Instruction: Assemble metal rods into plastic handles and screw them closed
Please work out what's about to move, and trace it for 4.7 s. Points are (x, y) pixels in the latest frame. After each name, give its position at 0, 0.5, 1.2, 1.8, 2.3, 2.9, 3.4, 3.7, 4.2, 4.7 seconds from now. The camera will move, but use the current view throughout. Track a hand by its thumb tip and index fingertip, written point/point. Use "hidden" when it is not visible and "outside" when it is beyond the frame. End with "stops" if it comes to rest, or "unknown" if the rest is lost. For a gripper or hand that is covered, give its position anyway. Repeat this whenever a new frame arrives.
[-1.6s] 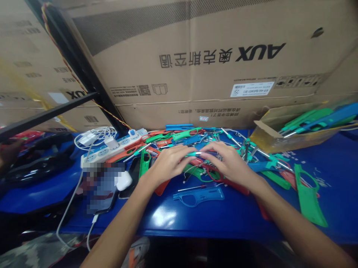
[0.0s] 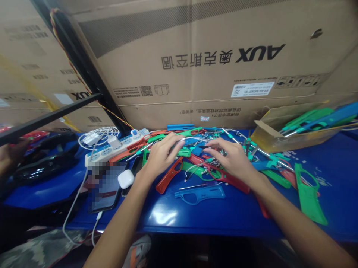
metal rod with teal collar and white wires: (183, 139) (182, 141) (171, 200) (176, 200) (174, 192) (171, 195) stops
left hand: (183, 144)/(186, 140) (183, 145)/(182, 140) (177, 201)/(182, 199) (186, 200)/(179, 203) (183, 187)/(180, 191) (183, 193)/(181, 191) (179, 199)/(180, 187) (176, 196)/(181, 194) (180, 197)/(181, 196) (180, 196)/(180, 197)
right hand: (204, 150)/(205, 149) (205, 150)/(204, 149) (212, 192)/(209, 190) (214, 201)/(211, 198) (210, 199)/(207, 198) (206, 198)/(201, 197) (206, 198)/(201, 196) (206, 197)/(201, 197) (206, 199)/(203, 197) (206, 200)/(201, 197)

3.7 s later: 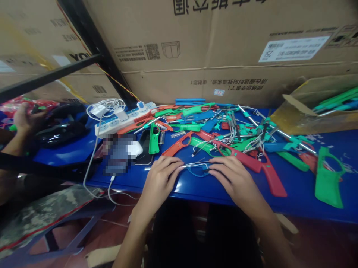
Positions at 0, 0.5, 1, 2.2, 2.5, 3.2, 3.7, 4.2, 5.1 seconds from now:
blue plastic handle shell: (201, 169) (201, 170) (201, 170) (203, 169) (204, 169) (203, 169) (204, 170) (212, 170) (211, 170)
left hand: (183, 168)/(187, 167) (186, 169)/(187, 168) (186, 169)/(186, 169) (184, 169)/(185, 166) (184, 169)/(185, 164) (183, 167)/(186, 168) (179, 166)/(181, 160) (211, 129)/(219, 129) (221, 124)/(219, 122)
right hand: (213, 171)/(207, 171) (213, 173)/(209, 171) (213, 174)/(208, 171) (214, 171)/(213, 165) (215, 171)/(214, 168) (212, 172)/(209, 169) (218, 169)/(212, 163) (226, 164)/(218, 162) (225, 162)/(218, 161)

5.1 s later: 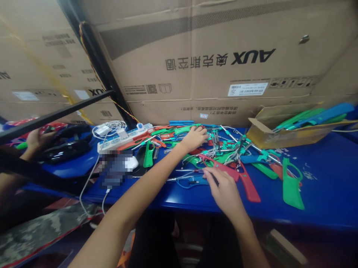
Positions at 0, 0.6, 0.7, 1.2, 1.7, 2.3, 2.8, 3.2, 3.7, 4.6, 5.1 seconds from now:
blue plastic handle shell: (197, 180) (197, 180) (196, 180) (190, 180) stops
small teal plastic trigger: hidden hidden (205, 135) (193, 198) (176, 169) (184, 179) (185, 182) stops
left hand: (206, 141)/(205, 139) (205, 136)/(203, 136) (203, 132)/(202, 134) (197, 205)/(193, 205) (176, 175)/(174, 176) (179, 179)/(179, 177) (181, 181)/(180, 182) (184, 180)/(182, 182) (185, 179)/(182, 181) (186, 179)/(183, 181) (182, 184)/(185, 179)
right hand: (207, 172)/(202, 172) (207, 172)/(202, 172) (207, 171)/(203, 170) (196, 193)/(192, 187) (203, 177)/(201, 180) (198, 182)/(194, 182) (197, 184)/(192, 184) (198, 183)/(192, 184) (197, 183)/(193, 185) (197, 182)/(194, 183) (201, 185)/(188, 182)

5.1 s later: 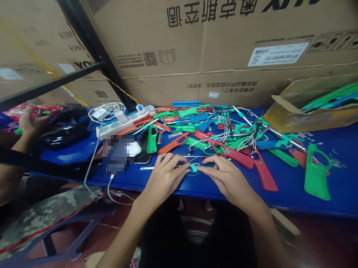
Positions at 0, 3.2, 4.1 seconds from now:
metal rod with teal collar and white wires: (148, 168) (164, 168) (170, 167)
left hand: (189, 171)/(193, 166) (174, 161)/(179, 158) (179, 161)/(181, 159)
right hand: (211, 172)/(196, 169) (230, 181)/(224, 166) (197, 182)/(192, 172)

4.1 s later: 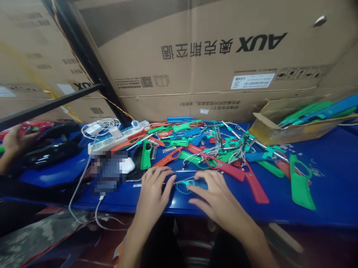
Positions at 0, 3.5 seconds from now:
metal rod with teal collar and white wires: (165, 184) (156, 187)

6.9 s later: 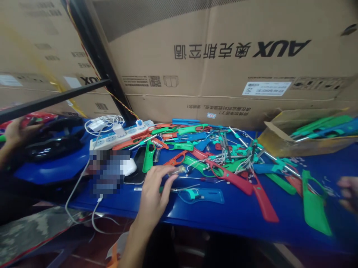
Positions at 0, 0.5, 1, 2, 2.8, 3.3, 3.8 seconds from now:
small translucent lighter cartridge: (178, 170) (187, 183) (194, 191) (198, 197) (199, 198) (203, 203) (203, 203)
left hand: (173, 176)/(176, 170) (185, 190)/(189, 182) (189, 193)/(199, 186) (194, 200)/(203, 199) (195, 201)/(205, 200) (197, 204)/(210, 202) (198, 205)/(210, 203)

